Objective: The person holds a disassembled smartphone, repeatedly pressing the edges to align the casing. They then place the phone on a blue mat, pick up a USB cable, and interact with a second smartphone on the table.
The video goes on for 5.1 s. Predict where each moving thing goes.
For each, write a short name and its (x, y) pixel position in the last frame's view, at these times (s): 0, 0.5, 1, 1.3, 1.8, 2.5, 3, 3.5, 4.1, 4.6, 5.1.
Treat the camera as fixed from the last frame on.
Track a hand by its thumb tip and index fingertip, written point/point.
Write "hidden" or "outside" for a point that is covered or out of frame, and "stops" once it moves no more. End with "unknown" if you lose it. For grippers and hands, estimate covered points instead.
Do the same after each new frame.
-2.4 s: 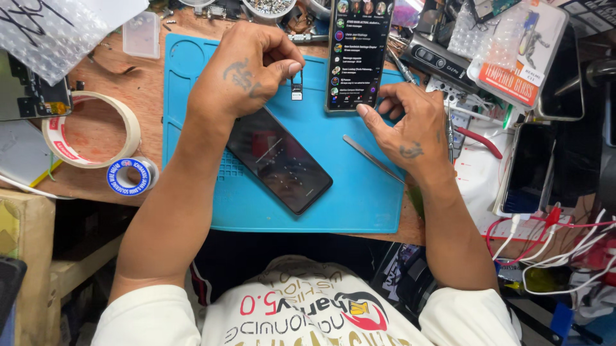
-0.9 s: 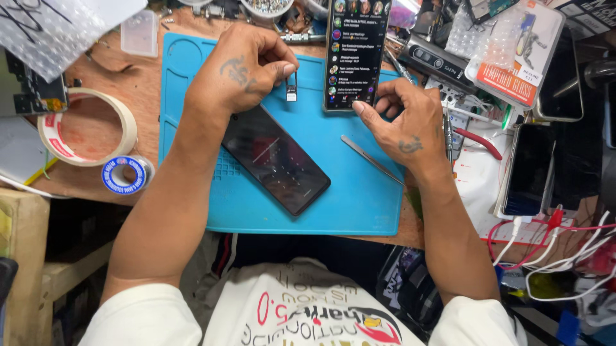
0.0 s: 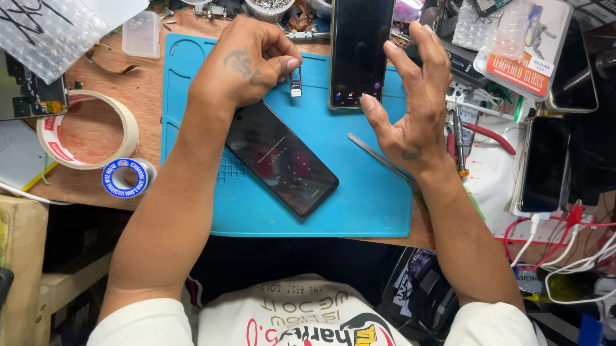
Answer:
left hand: (295, 59)/(295, 59) (299, 64)/(299, 61) (306, 63)/(305, 61) (306, 62)/(304, 58) (305, 63)/(306, 61) (306, 61)/(305, 58) (307, 59)/(307, 59) (304, 63)/(304, 62) stops
right hand: (366, 100)/(390, 49) (376, 87)/(397, 41) (365, 81)/(396, 24) (361, 73)/(398, 5) (346, 70)/(383, 4) (347, 67)/outside (382, 72)/(404, 23) (416, 71)/(401, 61) (407, 74)/(393, 63) (405, 78)/(393, 67) (406, 79)/(393, 69)

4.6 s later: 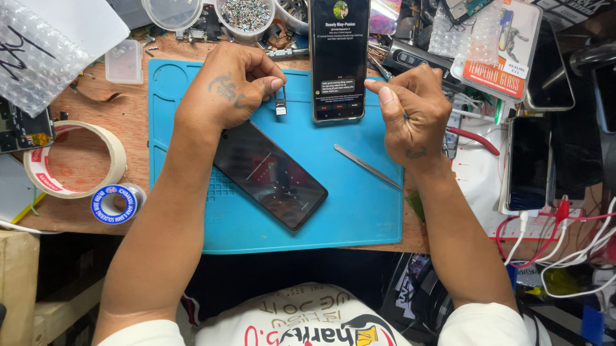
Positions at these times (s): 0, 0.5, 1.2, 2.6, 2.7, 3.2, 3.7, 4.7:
right hand: (382, 91)/(370, 81) (384, 92)/(371, 82) (377, 95)/(365, 85) (372, 96)/(362, 85) (372, 95)/(363, 84) (372, 96)/(362, 85) (373, 94)/(362, 85) (372, 99)/(362, 92)

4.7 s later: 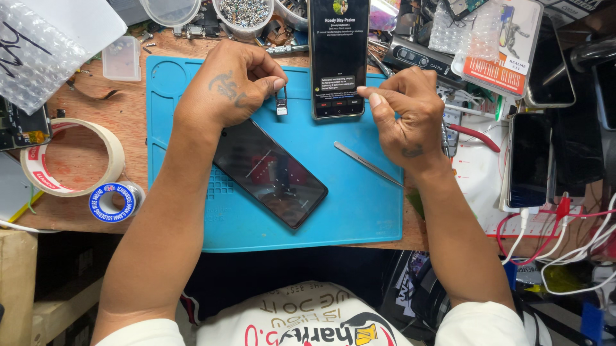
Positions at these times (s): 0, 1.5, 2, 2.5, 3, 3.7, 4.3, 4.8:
right hand: (373, 96)/(363, 89) (373, 103)/(364, 95) (371, 89)/(374, 57) (366, 87)/(373, 50) (375, 97)/(362, 99) (368, 110)/(357, 105) (372, 101)/(362, 91) (345, 99)/(344, 57)

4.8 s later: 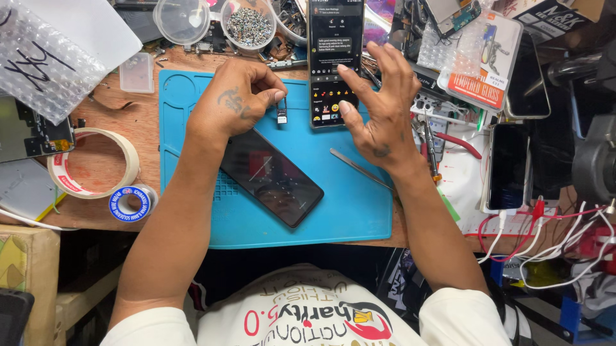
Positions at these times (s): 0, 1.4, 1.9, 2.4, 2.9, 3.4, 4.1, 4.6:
SIM card tray: (281, 111) (279, 111) (279, 111) (280, 112) (274, 110) (281, 133) stops
green translucent film: hidden hidden hidden hidden hidden hidden (392, 217) (407, 196)
left hand: (281, 95)/(281, 92) (279, 93)/(279, 91) (279, 93)/(279, 89) (279, 95)/(280, 91) (274, 92)/(279, 85) (279, 64)/(280, 56) (406, 243)/(397, 207) (401, 197)/(408, 171)
right hand: (343, 108)/(343, 70) (339, 117)/(327, 109) (337, 118)/(325, 103) (352, 108)/(345, 93) (366, 111)/(358, 93) (381, 155)/(366, 134) (460, 80)/(423, 69) (471, 161)/(444, 138)

